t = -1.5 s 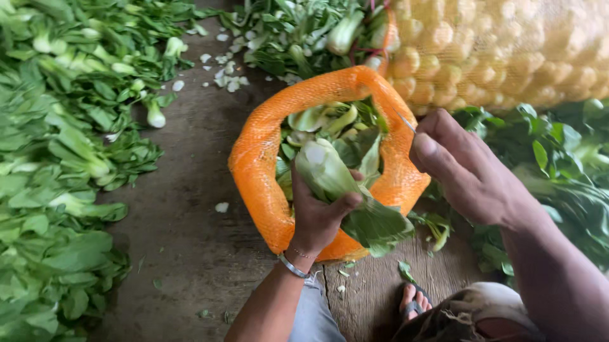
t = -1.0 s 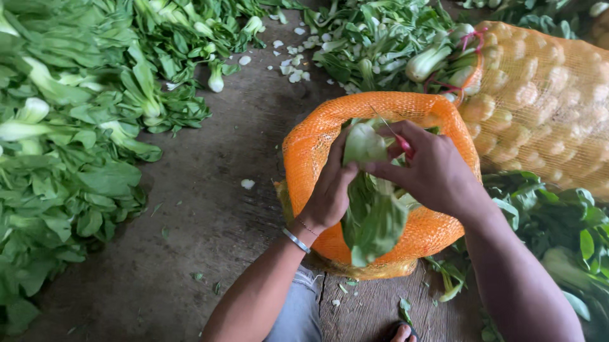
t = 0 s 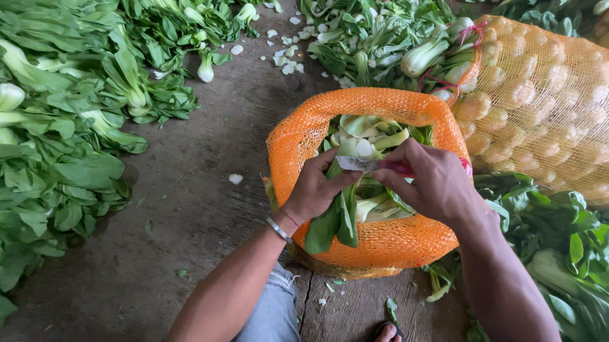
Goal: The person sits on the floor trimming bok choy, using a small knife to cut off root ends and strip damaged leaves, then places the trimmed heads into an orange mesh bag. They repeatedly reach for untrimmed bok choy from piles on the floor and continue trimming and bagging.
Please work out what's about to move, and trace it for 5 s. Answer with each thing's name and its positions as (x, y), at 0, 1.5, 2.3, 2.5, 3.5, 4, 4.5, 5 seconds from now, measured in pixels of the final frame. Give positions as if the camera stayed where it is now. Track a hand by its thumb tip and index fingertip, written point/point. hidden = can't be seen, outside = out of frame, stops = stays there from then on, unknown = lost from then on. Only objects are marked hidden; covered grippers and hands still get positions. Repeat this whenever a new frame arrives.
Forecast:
small red-handled knife: (383, 166) (427, 138) (394, 157) (396, 159) (443, 135) (377, 165) (382, 162) (419, 139)
medium bok choy head: (348, 174) (353, 176) (358, 178) (362, 182) (346, 168) stops
left hand: (359, 174)/(361, 152) (360, 176)/(362, 153) (366, 176)/(353, 154) (368, 176)/(363, 163) (365, 163)/(367, 152) (358, 171)/(363, 155) stops
right hand: (378, 178)/(392, 161) (424, 142)/(440, 141) (368, 175)/(381, 151) (372, 178)/(383, 161) (413, 150)/(417, 127) (373, 172)/(394, 155) (376, 170)/(395, 155) (416, 144)/(434, 140)

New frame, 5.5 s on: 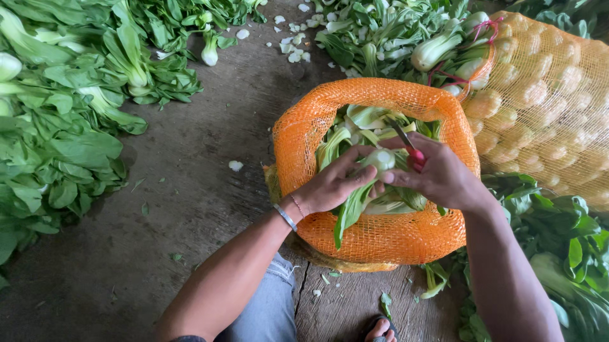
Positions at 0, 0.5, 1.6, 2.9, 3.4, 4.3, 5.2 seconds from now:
small red-handled knife: (412, 152) (413, 138) (416, 133) (456, 139) outside (507, 291) (402, 153)
medium bok choy head: (369, 176) (350, 161) (316, 151) outside stops
slender bok choy head: hidden hidden hidden hidden hidden (510, 275) (341, 161)
left hand: (370, 172)/(381, 163) (355, 151)/(368, 138) (336, 137)/(342, 117) (359, 270)/(378, 227) (295, 213)/(307, 198) (287, 218)/(297, 203) (356, 178)/(345, 135)
right hand: (386, 178)/(387, 144) (390, 155)/(408, 134) (415, 142)/(427, 135) (440, 155)/(443, 149) outside (510, 266)/(518, 279) (414, 157)/(400, 149)

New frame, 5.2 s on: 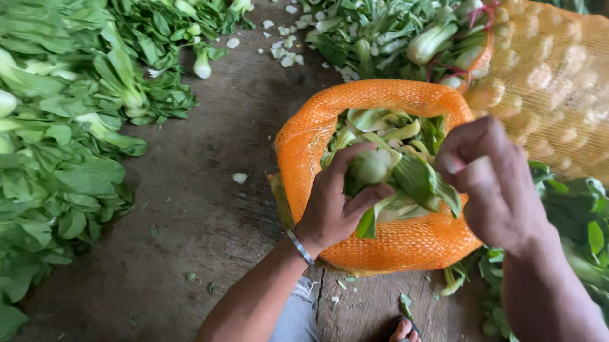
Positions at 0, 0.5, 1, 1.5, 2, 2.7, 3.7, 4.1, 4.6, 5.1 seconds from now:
small red-handled knife: (447, 165) (410, 162) (447, 159) (414, 173) (430, 146) (397, 187) (421, 140) (423, 140) (567, 204) (511, 251)
slender bok choy head: (371, 176) (340, 192) (350, 203) (355, 213) (365, 203) (367, 205) (325, 209) hidden hidden hidden
left hand: (391, 193)/(372, 147) (315, 155)/(360, 157) (327, 153)/(384, 172) (367, 185)/(397, 201) (386, 197)/(385, 179) (388, 202)/(383, 180) (332, 145)/(331, 152) (251, 67)/(202, 53) (390, 286)/(372, 219) (316, 241)/(318, 189)
right hand: (467, 172)/(440, 159) (402, 177)/(417, 158) (406, 185)/(417, 148) (398, 191)/(401, 189) (425, 158)/(441, 148) (395, 204)/(406, 182) (420, 144)/(426, 140) (427, 148)/(434, 136) (545, 201)/(548, 203) (483, 236)/(522, 223)

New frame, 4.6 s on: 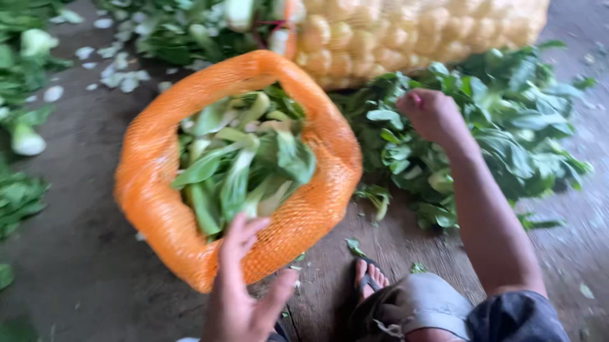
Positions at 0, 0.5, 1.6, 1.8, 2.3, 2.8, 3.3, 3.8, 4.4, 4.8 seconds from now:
small red-handled knife: (415, 99) (402, 157) (470, 146) (460, 114) (294, 44) (222, 86) (237, 168) (232, 173) (239, 160) (249, 153)
large bok choy head: hidden (460, 138) (443, 139) (442, 123) (311, 133) (115, 215) (152, 205) (183, 187) (180, 197) (189, 195)
left hand: (289, 275)/(242, 223) (226, 261)/(198, 211) (304, 254)/(271, 215) (311, 249)/(284, 208) (255, 206)/(255, 145) (185, 176)/(158, 150) (233, 179)/(185, 145) (247, 176)/(206, 155) (246, 175)/(188, 150) (250, 176)/(203, 147)
right hand: (399, 105)/(403, 104) (377, 157)/(399, 129) (435, 153)/(443, 112) (427, 143)/(457, 85) (344, 78)/(310, 77) (225, 116)/(232, 86) (250, 183)/(256, 153) (244, 182)/(247, 167) (249, 171)/(245, 154) (261, 159)/(261, 148)

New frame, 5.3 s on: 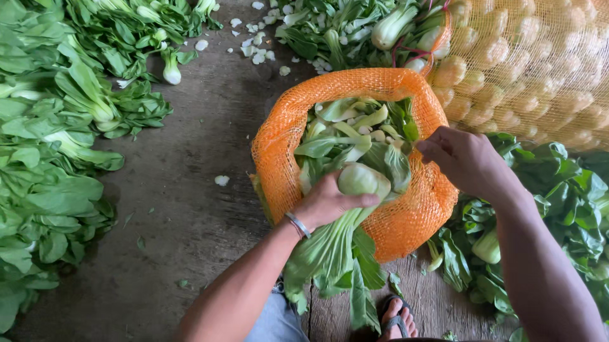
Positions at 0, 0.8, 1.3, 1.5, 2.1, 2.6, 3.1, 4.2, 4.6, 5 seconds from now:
small red-handled knife: (417, 145) (394, 159) (385, 153) (383, 151) (420, 142) (411, 120) (425, 92) (398, 129) (384, 126) (384, 130)
large bok choy head: (354, 199) (352, 179) (347, 177) (346, 178) (345, 178) (338, 176) (326, 168) (343, 170) stops
left hand: (374, 199)/(364, 174) (366, 191)/(357, 145) (357, 185)/(358, 144) (352, 183)/(356, 148) (358, 192)/(347, 143) (333, 170)/(346, 152) (311, 154)/(326, 137) (345, 181)/(344, 146) (351, 186)/(337, 142) (351, 189)/(342, 142)
right hand: (422, 149)/(430, 157) (400, 171)/(399, 158) (393, 161)/(390, 151) (394, 157)/(393, 149) (387, 163)/(403, 126) (380, 149)/(381, 139) (390, 104)/(402, 93) (371, 157)/(369, 139) (359, 156)/(368, 139) (360, 162)/(379, 164)

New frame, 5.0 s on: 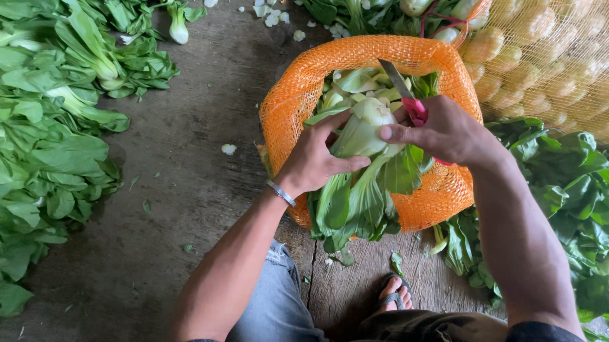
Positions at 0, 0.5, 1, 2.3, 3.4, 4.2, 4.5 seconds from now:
small red-handled knife: (410, 103) (405, 90) (433, 72) (385, 129) (377, 146) (391, 134) (418, 120)
large bok choy head: (362, 143) (344, 130) (329, 126) (346, 144) (348, 144) (355, 150) (355, 151)
left hand: (370, 164)/(362, 113) (359, 151)/(347, 107) (335, 133)/(346, 114) (365, 158)/(353, 121) (368, 165)/(356, 128) (370, 166)/(355, 122) (367, 169)/(350, 115)
right hand: (381, 136)/(399, 140) (376, 116)/(406, 123) (413, 82)/(434, 74) (389, 144)/(398, 123) (382, 162)/(388, 143) (400, 144)/(403, 130) (418, 123)/(432, 122)

